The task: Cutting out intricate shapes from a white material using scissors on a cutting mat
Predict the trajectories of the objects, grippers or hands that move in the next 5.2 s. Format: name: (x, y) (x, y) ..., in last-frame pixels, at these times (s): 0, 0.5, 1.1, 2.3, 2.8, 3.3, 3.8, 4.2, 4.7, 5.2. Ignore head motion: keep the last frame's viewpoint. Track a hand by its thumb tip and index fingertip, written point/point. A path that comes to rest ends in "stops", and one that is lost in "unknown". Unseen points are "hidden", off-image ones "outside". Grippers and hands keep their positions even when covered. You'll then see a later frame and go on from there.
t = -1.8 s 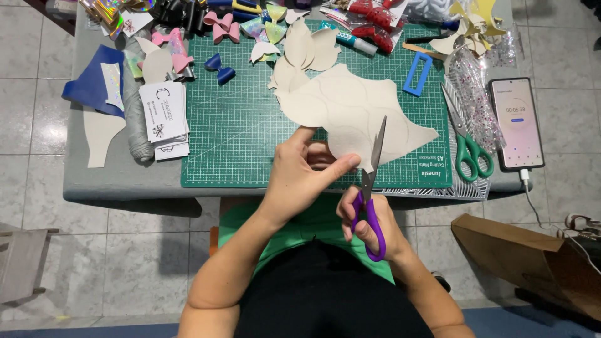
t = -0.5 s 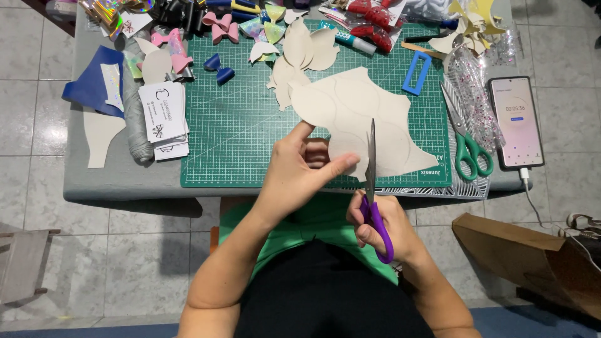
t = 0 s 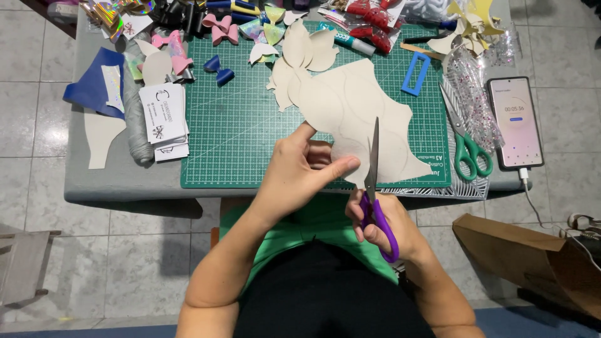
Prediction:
white sheet with traced outlines: (364, 122) (366, 127) (371, 130) (383, 134) (383, 132) (385, 134) (388, 138) (392, 138) (390, 141) (386, 139)
left hand: (350, 163)/(336, 139) (353, 162)/(340, 133) (358, 162)/(344, 135) (360, 165)/(361, 113) (357, 166)/(359, 113) (356, 165)/(361, 111) (355, 169)/(365, 116) (353, 172)/(365, 117) (357, 177)/(370, 120) (354, 174)/(369, 124)
right hand: (362, 236)/(356, 223) (360, 233)/(366, 228) (365, 237)/(365, 225) (371, 239)/(359, 226) (368, 239)/(368, 232) (367, 242)/(372, 234) (369, 239)/(377, 227) (369, 242)/(384, 229) (371, 245)/(390, 231) (369, 242)/(392, 230)

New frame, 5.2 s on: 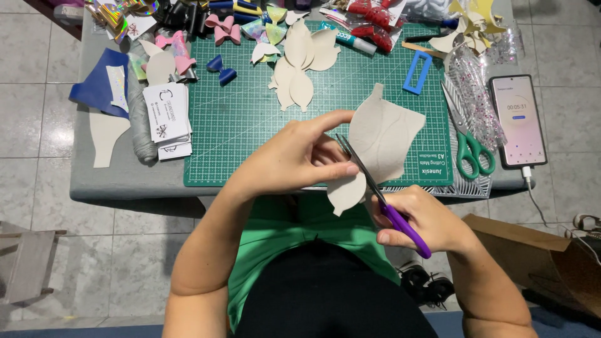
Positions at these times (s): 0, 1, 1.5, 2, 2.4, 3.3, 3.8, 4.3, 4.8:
purple-handled scissors: (380, 197) (365, 200) (363, 200) (362, 200) (364, 200) (368, 194) (372, 192) (374, 193) (377, 193)
white sheet with traced outlines: (385, 136) (369, 133) (368, 133) (370, 132) (387, 133) (388, 122) (394, 127) (396, 131) (405, 142)
white two-lobed bow cutout: hidden (355, 167) (354, 167) (354, 167) (356, 162) (367, 166) (369, 172) (368, 175) (368, 181)
left hand: (353, 171)/(368, 121) (354, 169)/(352, 165) (354, 171)/(349, 166) (353, 172)/(352, 165) (354, 147)/(356, 141) (359, 151)/(359, 149) (363, 156)/(362, 157) (360, 154)/(362, 151) (365, 170)/(366, 169)
right hand: (369, 240)/(392, 227) (348, 234)/(352, 238) (347, 236)/(349, 233) (343, 232)/(352, 237) (344, 232)/(349, 235) (361, 232)/(342, 221) (363, 233)/(344, 216) (364, 229)/(350, 221) (375, 237)/(351, 219)

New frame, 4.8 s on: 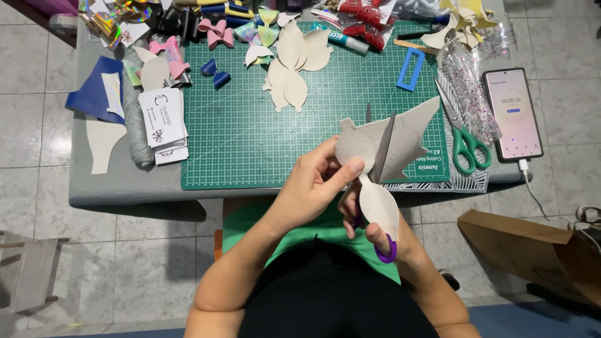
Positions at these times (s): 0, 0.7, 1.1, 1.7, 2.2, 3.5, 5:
white sheet with traced outlines: (400, 138) (401, 137) (403, 146) (403, 151) (403, 162) (398, 176) (398, 147)
white two-lobed bow cutout: (364, 177) (362, 179) (359, 183) (353, 184) (352, 188) (348, 177) (342, 179)
left hand: (361, 167)/(362, 166) (358, 153)/(357, 161) (361, 156)/(356, 168) (355, 161)/(352, 171) (352, 171)/(356, 173) (355, 158)/(356, 170) (356, 152)/(354, 164)
right hand: (373, 233)/(350, 217) (365, 228)/(359, 227) (374, 231)/(360, 222) (363, 232)/(369, 247) (371, 238)/(368, 240) (371, 242)/(363, 225) (364, 228)/(376, 218)

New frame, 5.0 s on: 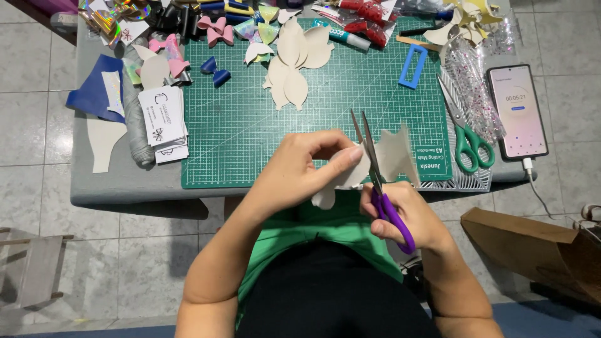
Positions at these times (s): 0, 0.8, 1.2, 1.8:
purple-handled scissors: (377, 186) (363, 171) (361, 172) (368, 169)
white two-lobed bow cutout: (342, 178) (353, 170) (350, 170) (336, 149)
left hand: (356, 152)/(354, 164) (354, 132)/(354, 149) (354, 133)/(353, 148) (339, 136)/(337, 136)
right hand: (364, 228)/(377, 218) (341, 204)/(351, 224) (336, 200)/(348, 222) (350, 207)/(368, 198)

